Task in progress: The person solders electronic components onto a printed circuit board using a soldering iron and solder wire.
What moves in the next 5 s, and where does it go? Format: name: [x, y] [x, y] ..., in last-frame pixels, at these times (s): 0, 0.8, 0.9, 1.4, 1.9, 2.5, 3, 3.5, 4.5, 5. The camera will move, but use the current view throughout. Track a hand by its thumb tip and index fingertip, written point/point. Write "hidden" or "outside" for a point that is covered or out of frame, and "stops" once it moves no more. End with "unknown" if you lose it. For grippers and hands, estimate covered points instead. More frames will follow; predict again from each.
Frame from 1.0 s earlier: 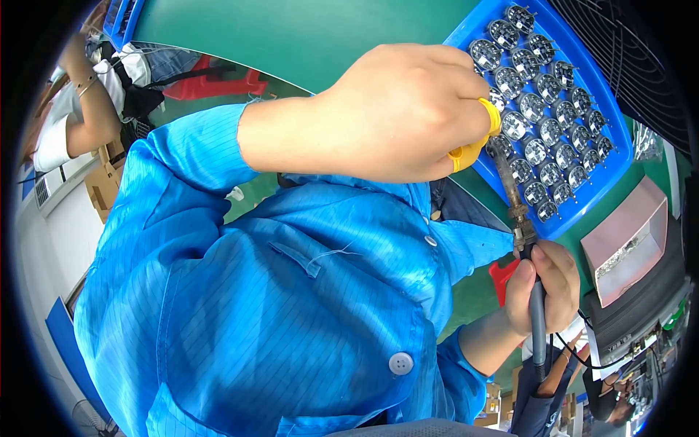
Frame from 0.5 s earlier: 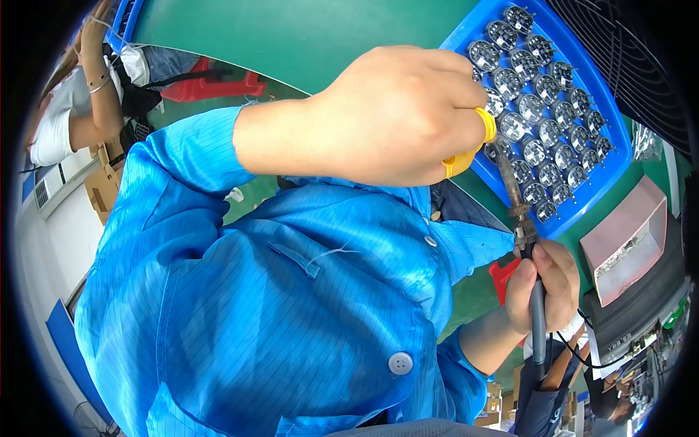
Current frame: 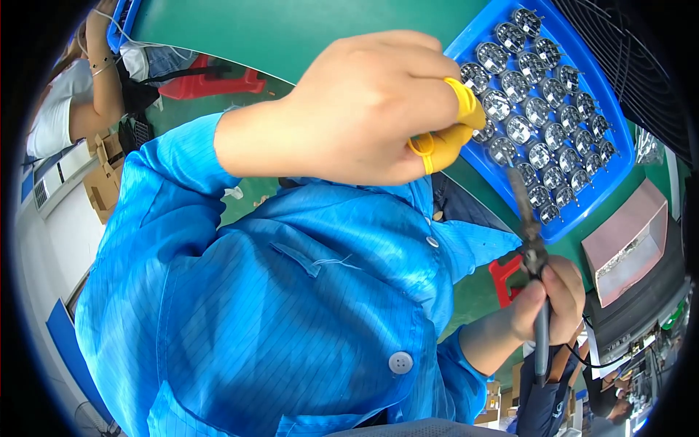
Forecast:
soldering iron with grey handle: [536, 268] [526, 238] [522, 240] [523, 236] [522, 237] [510, 209] [509, 203] [532, 234] [592, 306] [601, 310]
round component with circuit board and pins: [540, 197] [540, 197] [540, 197] [540, 197] [540, 197] [540, 197] [540, 197] [540, 197] [540, 197] [553, 203]
left hand: [445, 129]/[467, 122] [460, 122]/[458, 112] [458, 124]/[454, 115] [448, 124]/[452, 112] [435, 107]/[453, 96] [427, 99]/[433, 88] [437, 105]/[441, 96] [432, 80]/[441, 76] [500, 199]/[514, 183] [529, 204]/[545, 196]
right hand: [526, 284]/[548, 271] [521, 246]/[541, 238] [519, 249]/[538, 240] [520, 248]/[539, 238] [520, 252]/[541, 241] [511, 227]/[531, 218] [509, 226]/[530, 212] [536, 272]/[557, 252] [571, 340]/[590, 311] [575, 348]/[594, 318]

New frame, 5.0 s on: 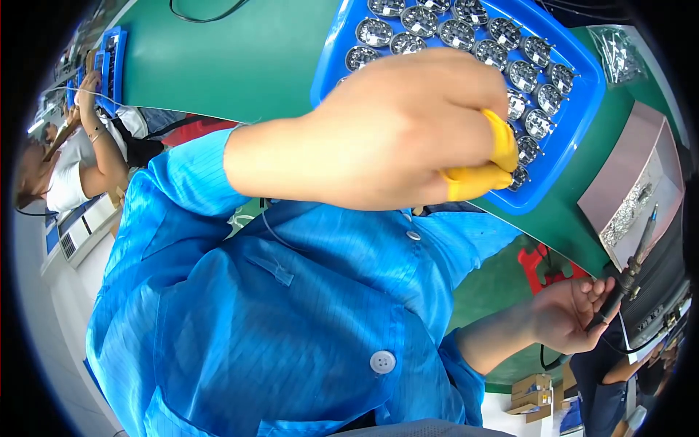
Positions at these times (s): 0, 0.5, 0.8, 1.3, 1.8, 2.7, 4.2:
soldering iron with grey handle: [624, 283] [658, 260] [669, 244] [672, 214] [670, 216] stops
round component with circuit board and pins: [502, 160] [293, 40] [291, 33] [317, 41] [313, 48] [398, 214] [608, 311]
left hand: [476, 170]/[487, 153] [264, 47]/[259, 31] [260, 41]/[265, 22] [305, 53]/[300, 28] [299, 57]/[305, 25] [376, 226]/[396, 200] [298, 63]/[292, 46]
right hand: [603, 334]/[620, 294] [639, 306]/[653, 270] [655, 289]/[664, 245] [661, 274]/[665, 230] [660, 274]/[662, 223] [400, 231]/[401, 222] [601, 333]/[621, 307]

